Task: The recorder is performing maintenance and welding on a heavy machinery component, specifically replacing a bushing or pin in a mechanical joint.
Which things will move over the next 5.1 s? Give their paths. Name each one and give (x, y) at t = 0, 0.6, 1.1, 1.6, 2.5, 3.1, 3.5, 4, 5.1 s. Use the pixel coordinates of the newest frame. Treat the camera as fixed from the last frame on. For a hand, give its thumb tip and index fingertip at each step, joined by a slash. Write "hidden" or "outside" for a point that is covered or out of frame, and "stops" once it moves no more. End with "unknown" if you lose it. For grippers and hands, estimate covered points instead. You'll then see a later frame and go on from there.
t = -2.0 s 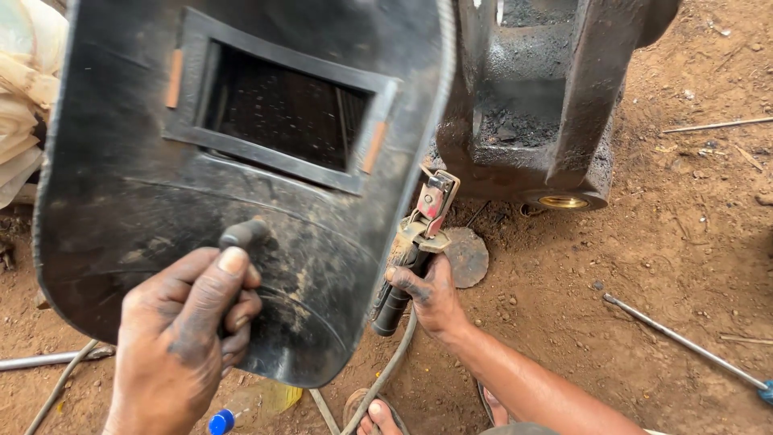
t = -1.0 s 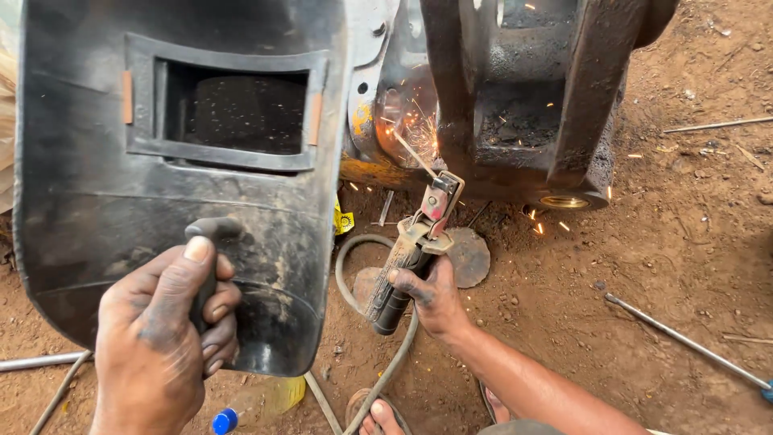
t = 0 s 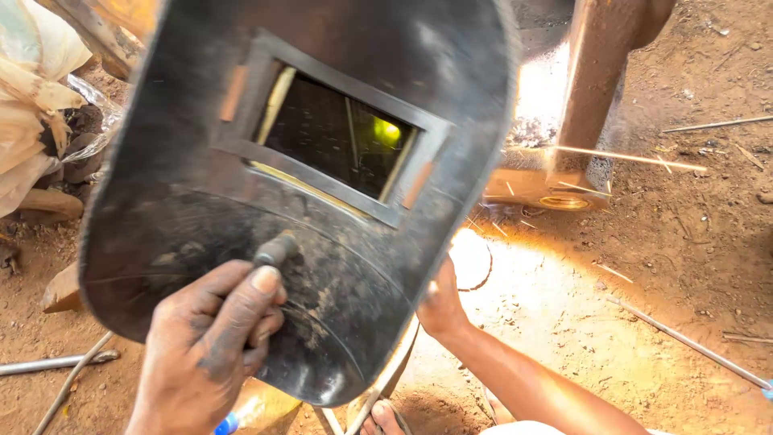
black handheld welding shield: (300, 187) (199, 177) (273, 184) (327, 192) (107, 277) (168, 317) (211, 308) stops
welding electrode holder with cable: (421, 258) (420, 262) (424, 260) (469, 289) (550, 342) (540, 333) (547, 332) stops
left hand: (264, 275)/(277, 299) (210, 249)/(238, 281) (249, 268)/(270, 294) (279, 283)/(287, 302) (76, 331)/(106, 342) (169, 335)/(185, 357) (210, 331)/(214, 348) (336, 286)/(341, 268) (366, 278)/(333, 248)
right hand: (411, 266)/(405, 250) (404, 279)/(425, 258) (404, 276)/(424, 248) (441, 262)/(426, 258) (538, 351)/(538, 335) (555, 338)/(544, 355) (469, 305)/(475, 292) unknown

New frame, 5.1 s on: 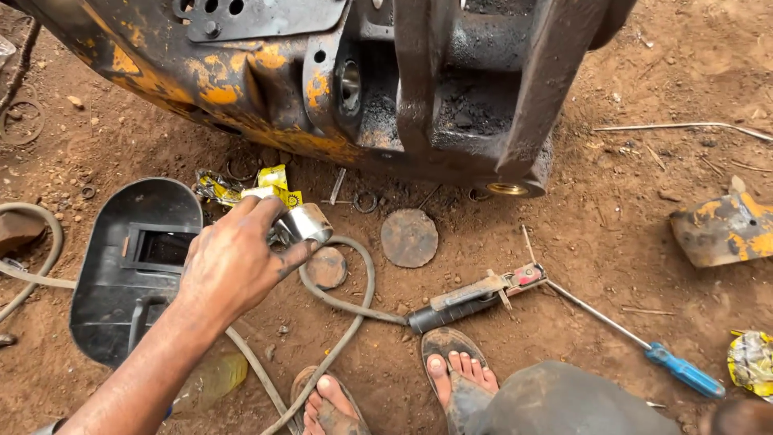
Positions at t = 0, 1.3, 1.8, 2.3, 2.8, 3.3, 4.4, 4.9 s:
shiny steel bushing: (309, 224) hidden hidden hidden (330, 309) (336, 258) (426, 111) (423, 111)

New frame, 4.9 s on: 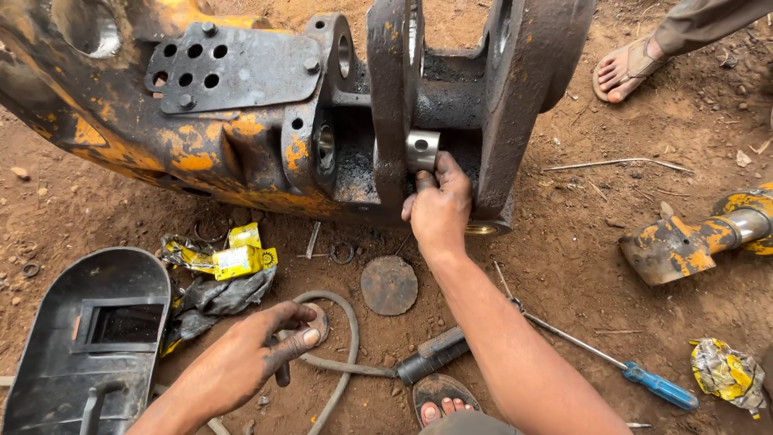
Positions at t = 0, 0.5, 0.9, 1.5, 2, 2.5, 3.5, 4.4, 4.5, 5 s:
small rusty metal disc: (310, 324) (310, 324) (310, 324) (309, 325) (308, 325) (319, 315) hidden (437, 154) (439, 157) (457, 147)
left hand: (324, 333)/(312, 316) (341, 325)/(334, 308) (301, 295)/(293, 288) (334, 339)/(322, 312) (293, 321)/(293, 314) (308, 332)/(294, 314) (464, 128)/(449, 127) (359, 203)/(322, 190) (354, 189)/(317, 176) (284, 127)/(261, 127)
right hand: (423, 178)/(410, 158) (418, 184)/(402, 156) (434, 216)/(435, 177) (413, 298)/(380, 266) (389, 291)/(381, 263) (386, 295)/(381, 268) (417, 207)/(460, 153) (423, 183)/(465, 142) (428, 189)/(471, 142) (472, 136)/(482, 113)

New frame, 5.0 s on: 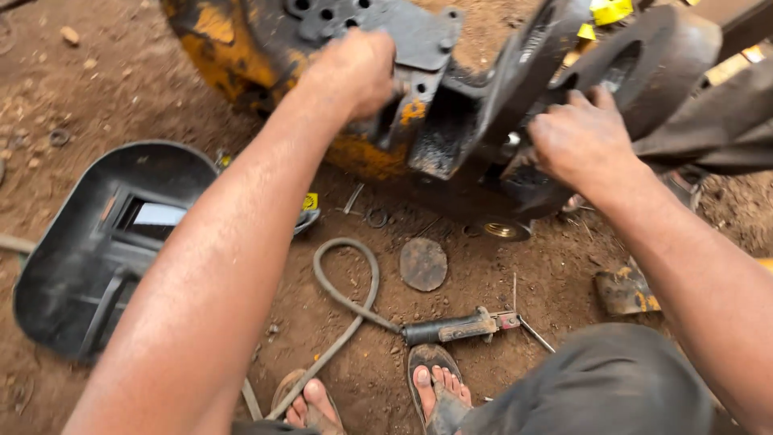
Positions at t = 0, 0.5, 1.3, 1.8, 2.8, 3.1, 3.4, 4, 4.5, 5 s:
small rusty metal disc: (522, 162) (503, 164) (502, 161) stops
right hand: (537, 157)/(550, 143) (530, 153)/(540, 149) (533, 142)/(541, 144) (529, 141)/(535, 139) stops

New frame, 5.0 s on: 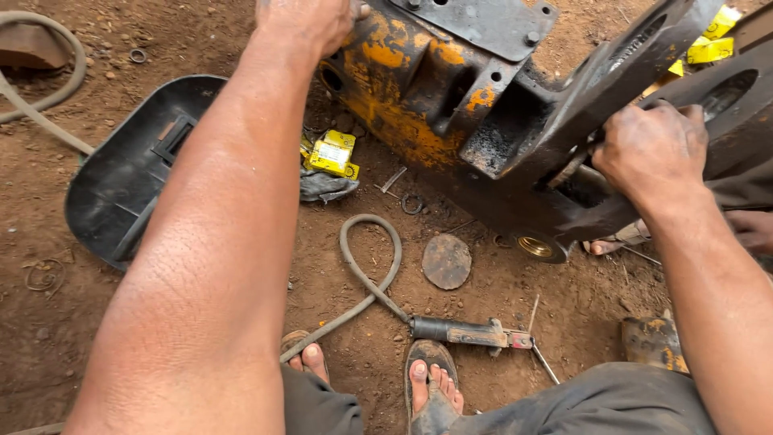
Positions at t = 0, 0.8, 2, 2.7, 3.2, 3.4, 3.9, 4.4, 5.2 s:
left hand: (362, 11)/(329, 13) (187, 31)/(158, 51) (211, 37)/(169, 51) (210, 39)/(165, 54) (212, 39)/(167, 55) (213, 40)/(164, 51) (214, 43)/(168, 55) (211, 44)/(168, 60) (203, 40)/(165, 53)
right hand: (608, 152)/(617, 152) (619, 161)/(625, 168) (622, 166)/(622, 166) (621, 164)/(622, 170) (615, 168)/(620, 172) (617, 169)/(620, 173) (619, 165)/(620, 171) stops

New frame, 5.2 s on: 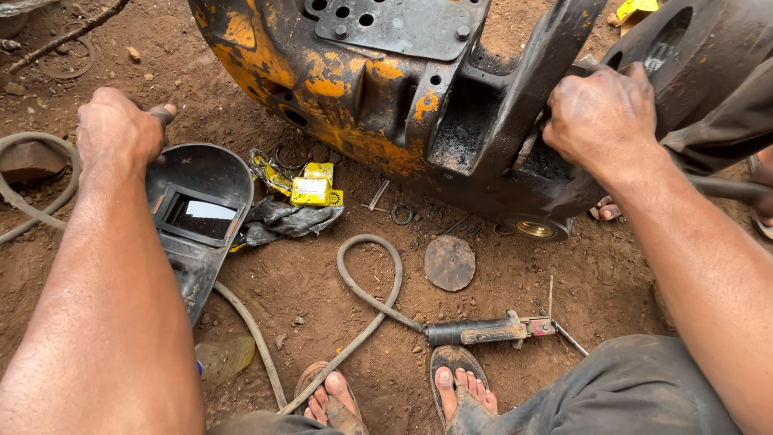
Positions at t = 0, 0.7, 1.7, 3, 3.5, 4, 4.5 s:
small rusty metal disc: (529, 147) (527, 149) (524, 151) (521, 152) (519, 148) (530, 150) (545, 167)
left hand: (169, 116)/(142, 134) (172, 117)/(141, 135) (169, 120)/(141, 134) (156, 116)/(135, 136) (152, 106)/(127, 130) (150, 105)/(125, 134) (119, 96)/(102, 112)
right hand: (566, 127)/(572, 134) (563, 130)/(566, 129) (561, 132)/(565, 130) (565, 129)/(572, 133) (535, 138)/(570, 136) (551, 126)/(568, 132) (548, 148)/(551, 158)

